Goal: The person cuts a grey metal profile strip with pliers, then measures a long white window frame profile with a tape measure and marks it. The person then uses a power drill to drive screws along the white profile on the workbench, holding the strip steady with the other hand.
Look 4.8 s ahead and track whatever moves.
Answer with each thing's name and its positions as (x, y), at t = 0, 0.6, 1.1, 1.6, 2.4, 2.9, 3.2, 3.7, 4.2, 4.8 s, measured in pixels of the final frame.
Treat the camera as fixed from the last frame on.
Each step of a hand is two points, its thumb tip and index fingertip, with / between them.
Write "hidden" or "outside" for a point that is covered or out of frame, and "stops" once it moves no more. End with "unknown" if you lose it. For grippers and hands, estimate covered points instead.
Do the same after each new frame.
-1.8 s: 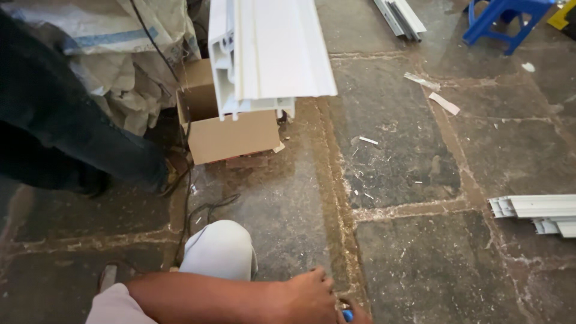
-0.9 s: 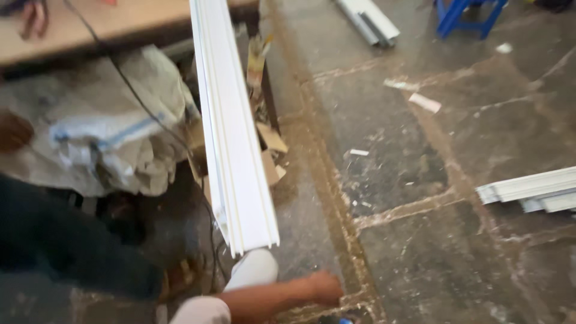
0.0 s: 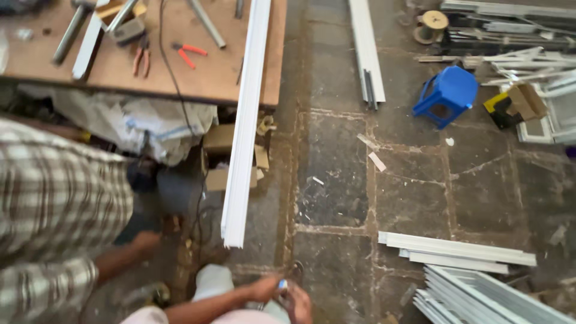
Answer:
blue tape measure: (283, 285) (255, 223) (254, 201) (285, 151) (260, 110) (248, 112) (259, 63) (265, 1) outside outside
left hand: (289, 291)/(294, 281) (259, 219)/(250, 210) (240, 207)/(247, 203) (280, 160)/(285, 158) (224, 251)/(228, 254) (215, 253)/(219, 256) (216, 247)/(219, 254) (248, 130)/(239, 138) (260, 35)/(241, 39) (258, 31)/(244, 35)
right hand: (290, 274)/(282, 268) (256, 218)/(250, 216) (255, 205)/(240, 195) (282, 150)/(279, 150) (261, 114)/(259, 115) (250, 118)/(249, 114) (260, 72)/(258, 68) (266, 9)/(265, 3) (262, 6)/outside (260, 10)/(259, 4)

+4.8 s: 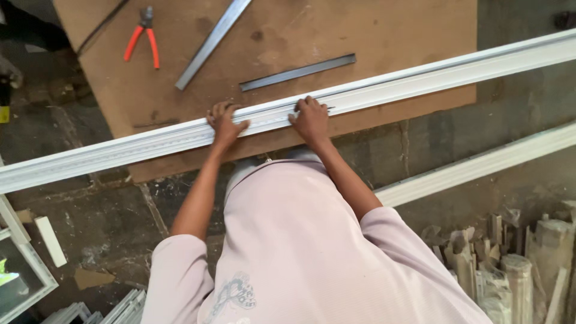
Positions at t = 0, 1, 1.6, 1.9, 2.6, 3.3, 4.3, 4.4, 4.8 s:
blue tape measure: (298, 112) (278, 150) (255, 167) (273, 158) (305, 35) stops
left hand: (255, 121)/(245, 102) (255, 124)/(246, 108) (255, 127)/(246, 111) (256, 125)/(246, 109) (260, 122)/(251, 103) (260, 131)/(254, 118) (254, 133)/(249, 120) stops
right hand: (287, 114)/(296, 109) (271, 154)/(274, 148) (247, 167)/(253, 166) (267, 162)/(271, 161) (223, 18)/(226, 9) outside outside stops

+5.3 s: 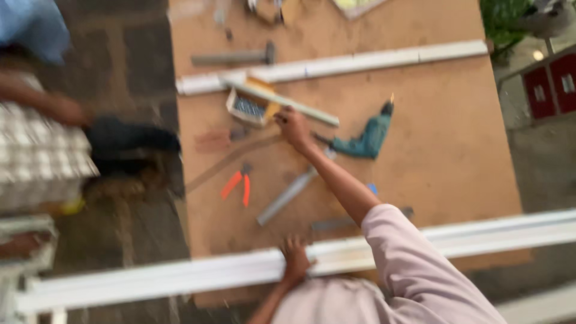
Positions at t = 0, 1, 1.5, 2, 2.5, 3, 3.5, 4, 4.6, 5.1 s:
teal corded power drill: (371, 137) (372, 136) (373, 136) (396, 128) outside outside outside outside (371, 315) (367, 311)
small metal screw: (278, 117) (359, 247) hidden hidden hidden hidden hidden (335, 277) (336, 268) (342, 267)
left hand: (318, 262)/(310, 240) (303, 258)/(300, 248) (283, 264)/(279, 258) (274, 232)/(268, 227) (310, 251)/(307, 240) (326, 264)/(328, 256) (331, 251)/(329, 252) (329, 272)/(333, 270) (336, 262)/(339, 265) (342, 265)/(346, 266)
right hand: (276, 118)/(275, 115) (358, 237)/(356, 231) (365, 127)/(354, 127) (405, 147)/(388, 138) outside outside outside outside/(398, 319) outside/(372, 310) outside/(366, 303)

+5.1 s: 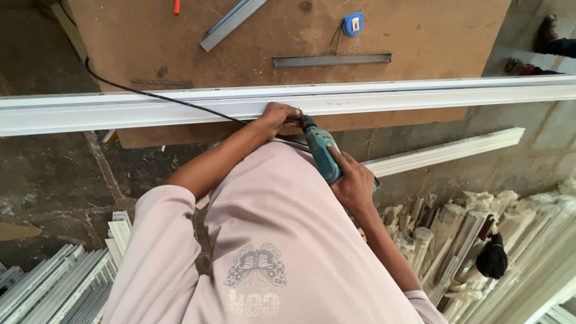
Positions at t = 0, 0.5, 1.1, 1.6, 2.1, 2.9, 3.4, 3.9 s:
teal corded power drill: (324, 153) (325, 149) (319, 151) (319, 151) (321, 145) (309, 151) (395, 144) (419, 152)
left hand: (300, 109)/(303, 111) (302, 111)/(305, 112) (339, 152)/(338, 150) (335, 151)/(336, 148) (338, 144)/(336, 141) (252, 134)/(256, 108) (251, 134)/(253, 103) (249, 137)/(251, 104)
right hand: (328, 169)/(329, 145) (328, 165)/(331, 140) (325, 161)/(334, 164) (326, 163)/(334, 162) (327, 157)/(336, 154) (309, 171)/(320, 145) (390, 159)/(406, 147) (416, 162)/(427, 153)

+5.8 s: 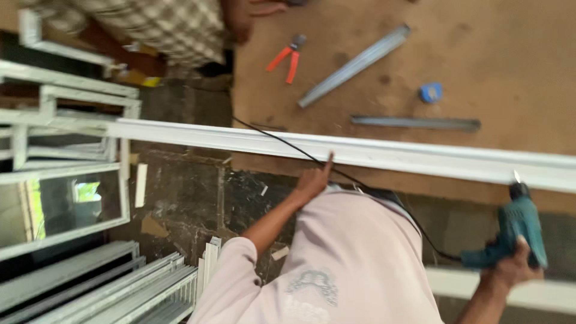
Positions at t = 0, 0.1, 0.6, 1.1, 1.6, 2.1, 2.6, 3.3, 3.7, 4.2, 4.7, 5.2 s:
teal corded power drill: (519, 232) (521, 225) (528, 224) (535, 224) (543, 217) (545, 217) (553, 211) (550, 210) (550, 210) (548, 210) (546, 215) (523, 213)
right hand: (518, 231)/(524, 227) (523, 229)/(540, 233) (531, 231)/(556, 239) (539, 227)/(554, 231) (548, 220)/(557, 222) (546, 216)/(559, 221) (553, 209)/outside (549, 207)/(568, 216) (549, 208)/(572, 218) (546, 203)/(567, 213) (547, 211)/(557, 218) (521, 213)/(535, 216)

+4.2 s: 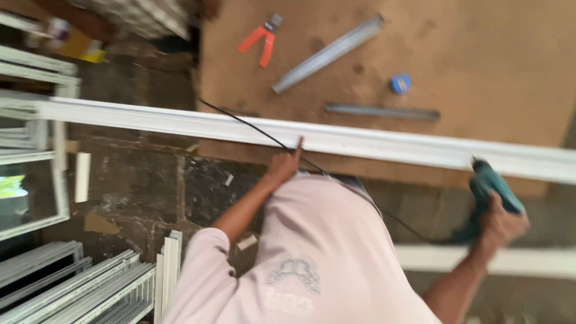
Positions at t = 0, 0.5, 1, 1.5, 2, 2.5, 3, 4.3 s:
teal corded power drill: (491, 194) (491, 198) (475, 198) (462, 184) (465, 181) (462, 174) (461, 174) (452, 179)
left hand: (294, 157)/(302, 129) (295, 162)/(301, 134) (294, 164)/(300, 137) (295, 163)/(300, 135) (296, 162)/(300, 135) (298, 145)/(297, 146) outside outside
right hand: (491, 188)/(506, 196) (492, 195)/(498, 201) (474, 197)/(484, 199) (460, 186)/(471, 188) (464, 183)/(476, 188) (457, 176)/(468, 180) (454, 178)/(471, 180) (441, 183)/(464, 186)

